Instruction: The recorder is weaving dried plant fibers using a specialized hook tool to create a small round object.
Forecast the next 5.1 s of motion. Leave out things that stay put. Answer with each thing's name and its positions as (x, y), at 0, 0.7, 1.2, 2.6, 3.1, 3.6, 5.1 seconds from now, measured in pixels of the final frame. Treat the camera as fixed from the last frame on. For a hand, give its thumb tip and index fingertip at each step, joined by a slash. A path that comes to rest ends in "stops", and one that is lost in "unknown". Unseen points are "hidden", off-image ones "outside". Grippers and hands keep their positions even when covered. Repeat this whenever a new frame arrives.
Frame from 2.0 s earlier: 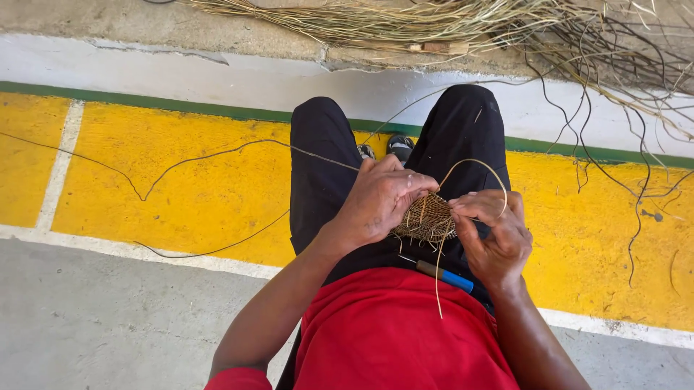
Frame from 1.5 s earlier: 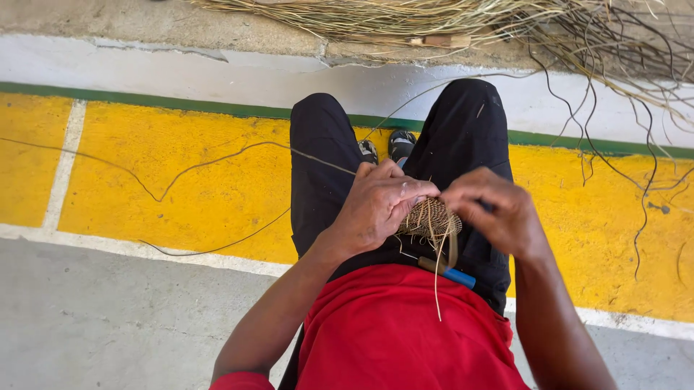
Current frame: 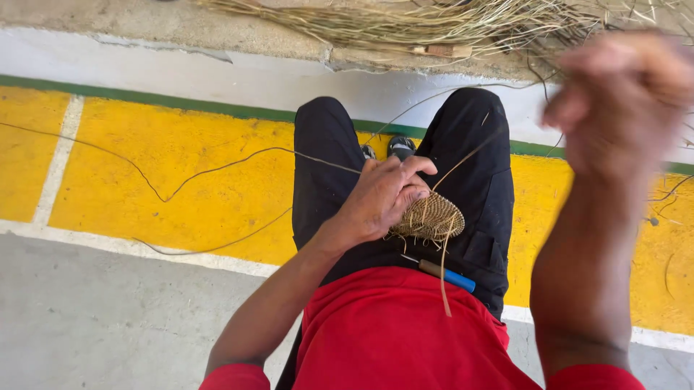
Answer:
small oval woven fiber piece: (427, 216) (423, 213) (418, 217) (402, 232) (405, 235) (424, 220) (438, 213)
pale working fiber strand: (468, 156) (479, 149) (464, 178) (446, 221) (437, 212) (467, 144) (442, 153)
left hand: (421, 193)/(433, 180) (418, 193)/(435, 181) (413, 202)/(436, 186) (380, 242)/(385, 231) (383, 236)/(387, 231) (426, 203)/(431, 196) (434, 191)/(455, 190)
right hand: (587, 60)/(563, 70) (443, 206)/(451, 202) (435, 207)/(436, 201) (431, 261)/(427, 250) (434, 260)/(423, 251) (440, 211)/(434, 199) (466, 95)/(475, 128)

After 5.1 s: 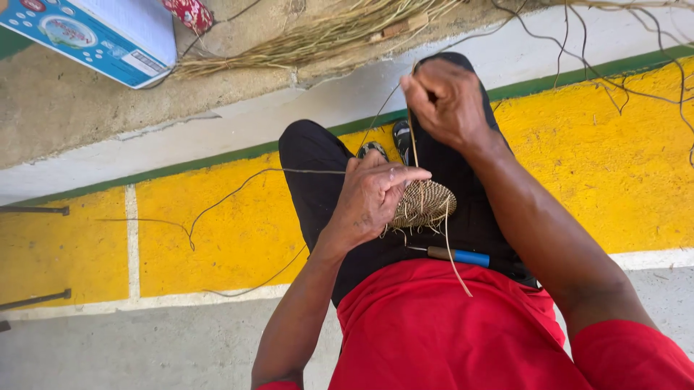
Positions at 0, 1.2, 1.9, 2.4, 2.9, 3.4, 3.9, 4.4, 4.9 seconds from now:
small oval woven fiber piece: (419, 204) (408, 205) (405, 209) (410, 207) (412, 206) (414, 202) (405, 201) (405, 205) (402, 210)
pale working fiber strand: (413, 141) (434, 109) (439, 160) (436, 215) (432, 123) (407, 126) (425, 97) (438, 137) (439, 178)
left hand: (407, 184)/(427, 176) (401, 178)/(411, 172) (400, 181)/(412, 171) (403, 181)/(417, 173) (403, 183)/(417, 174) (404, 180)/(416, 174) (392, 175)/(402, 169) (392, 178)/(404, 166) (392, 184)/(409, 168)
right hand: (413, 79)/(437, 105) (446, 187)/(455, 172) (419, 189)/(418, 183) (414, 159)/(408, 158) (413, 147)/(417, 153) (405, 29)/(417, 55) (454, 165)/(449, 154) (420, 188)/(422, 182) (411, 187)/(411, 183)

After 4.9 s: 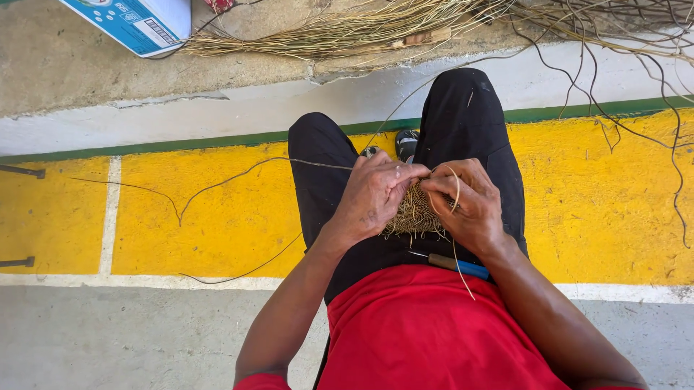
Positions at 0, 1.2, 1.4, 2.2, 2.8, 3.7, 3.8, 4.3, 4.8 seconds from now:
small oval woven fiber piece: (414, 209) (426, 204) (430, 209) (417, 225) (407, 228) (419, 226) (418, 225) (426, 226) (427, 221)
pale working fiber strand: (455, 182) (433, 198) (431, 147) (471, 179) (472, 180) (472, 169) (472, 169) (472, 165) (453, 154)
left hand: (408, 182)/(427, 168) (414, 186)/(430, 179) (420, 189)/(434, 185) (408, 232)/(405, 213) (400, 249)/(378, 231) (412, 229)/(403, 219) (412, 230)/(402, 222) (412, 226)/(412, 215) (417, 213)/(417, 204)
right hand: (426, 187)/(428, 183) (427, 154)/(426, 158) (437, 92)/(454, 121) (434, 236)/(431, 224) (443, 249)/(438, 238) (437, 237)/(439, 226) (434, 237)/(438, 226) (437, 222)/(438, 214) (448, 191)/(447, 203)

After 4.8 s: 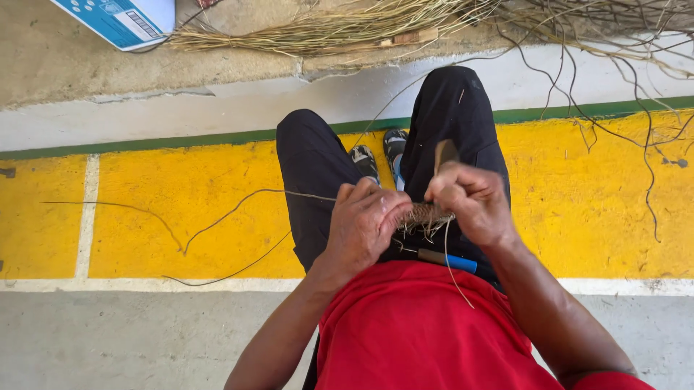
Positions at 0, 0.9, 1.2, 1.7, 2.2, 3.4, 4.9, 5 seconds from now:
small oval woven fiber piece: (418, 214) (414, 202) (409, 203) (415, 205) (418, 197) (407, 204) (406, 214) (413, 210)
pale working fiber strand: (444, 146) (456, 150) (455, 184) (428, 214) (427, 194) (436, 164) (427, 223) (428, 227)
left hand: (408, 207)/(408, 197) (400, 184)/(422, 167) (403, 186)/(423, 169) (403, 191)/(424, 179) (402, 187)/(421, 178) (390, 187)/(410, 170) (390, 200)/(409, 185) (387, 206)/(413, 192)
right hand: (438, 184)/(437, 196) (436, 193)/(441, 188) (423, 190)/(426, 185) (422, 168)/(417, 164) (419, 152)/(416, 149) (425, 199)/(428, 191) (422, 197)/(415, 187) (423, 190)/(411, 180)

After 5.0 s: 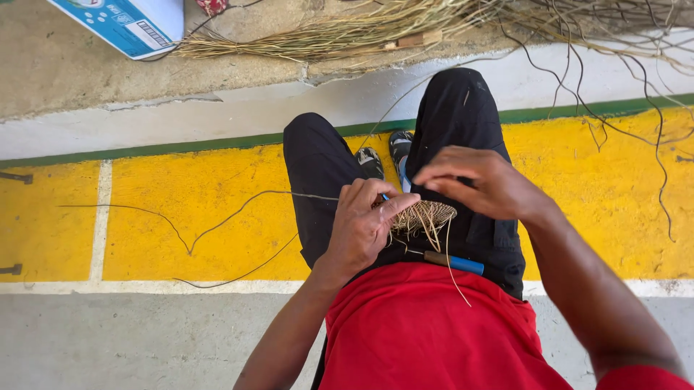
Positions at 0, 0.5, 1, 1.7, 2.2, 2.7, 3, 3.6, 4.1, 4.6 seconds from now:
small oval woven fiber piece: (418, 216) (425, 214) (427, 207) (429, 209) (419, 219) (416, 203) (418, 206) (414, 205) (421, 214) (429, 226)
pale working fiber strand: (433, 233) (414, 176) (411, 154) (403, 144) (467, 176) (456, 125) (453, 127) (452, 128) (460, 155) (466, 221)
left hand: (392, 212)/(418, 198) (401, 213)/(426, 203) (406, 197)/(425, 190) (405, 198)/(418, 182) (412, 225)/(416, 207) (415, 186)/(417, 173) (408, 189)/(409, 172) (407, 190)/(406, 177) (413, 207)/(412, 197) (418, 235)/(419, 224)
right hand: (428, 196)/(415, 186) (417, 159)/(410, 157) (404, 130)/(431, 145) (394, 79)/(411, 104) (427, 226)/(430, 214) (423, 201)/(424, 197) (426, 206)/(431, 194) (412, 218)/(419, 210) (436, 213)/(440, 206) (423, 208)/(420, 210)

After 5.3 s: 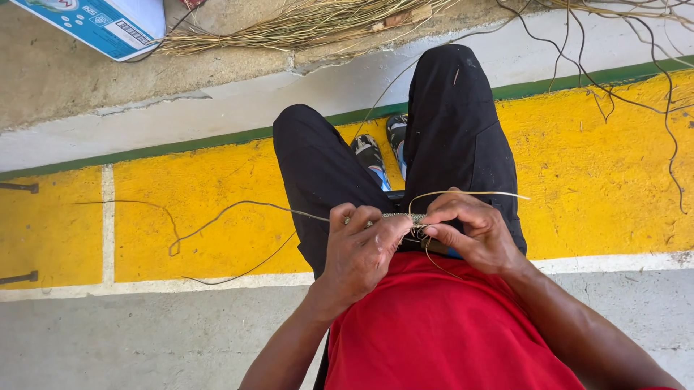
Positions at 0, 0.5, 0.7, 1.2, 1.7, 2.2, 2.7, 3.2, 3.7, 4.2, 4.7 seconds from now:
small oval woven fiber piece: (412, 221) (390, 224) (392, 226) (398, 226) (404, 214) (411, 209) (410, 205) (409, 201) (392, 188) (402, 191) (403, 194)
blue-handled hook tool: (445, 249) (445, 249) (445, 249) (445, 249) (445, 249) (445, 249) (445, 249) (445, 249) (442, 249) (457, 218) (440, 222)
pale working fiber strand: (466, 193) (474, 213) (457, 191) (453, 166) (449, 139) (454, 135) (429, 132) (438, 139) (432, 100) (449, 118) (456, 148)
left hand: (403, 232)/(407, 216) (375, 252)/(366, 238) (373, 242)/(364, 229) (385, 245)/(377, 237) (401, 219)/(395, 205) (395, 200)/(398, 191) (400, 192)/(394, 189) (388, 183)/(412, 163) (385, 172)/(379, 166) (401, 187)/(385, 174) (402, 196)/(392, 188)
right hand: (428, 232)/(425, 221) (428, 243)/(420, 232) (430, 246)/(420, 236) (430, 245)/(417, 236) (423, 211)/(434, 192) (435, 200)/(429, 184) (421, 159)/(422, 175) (480, 204)/(476, 193) (434, 253)/(432, 237) (445, 222)/(438, 187) (424, 223)/(417, 192)

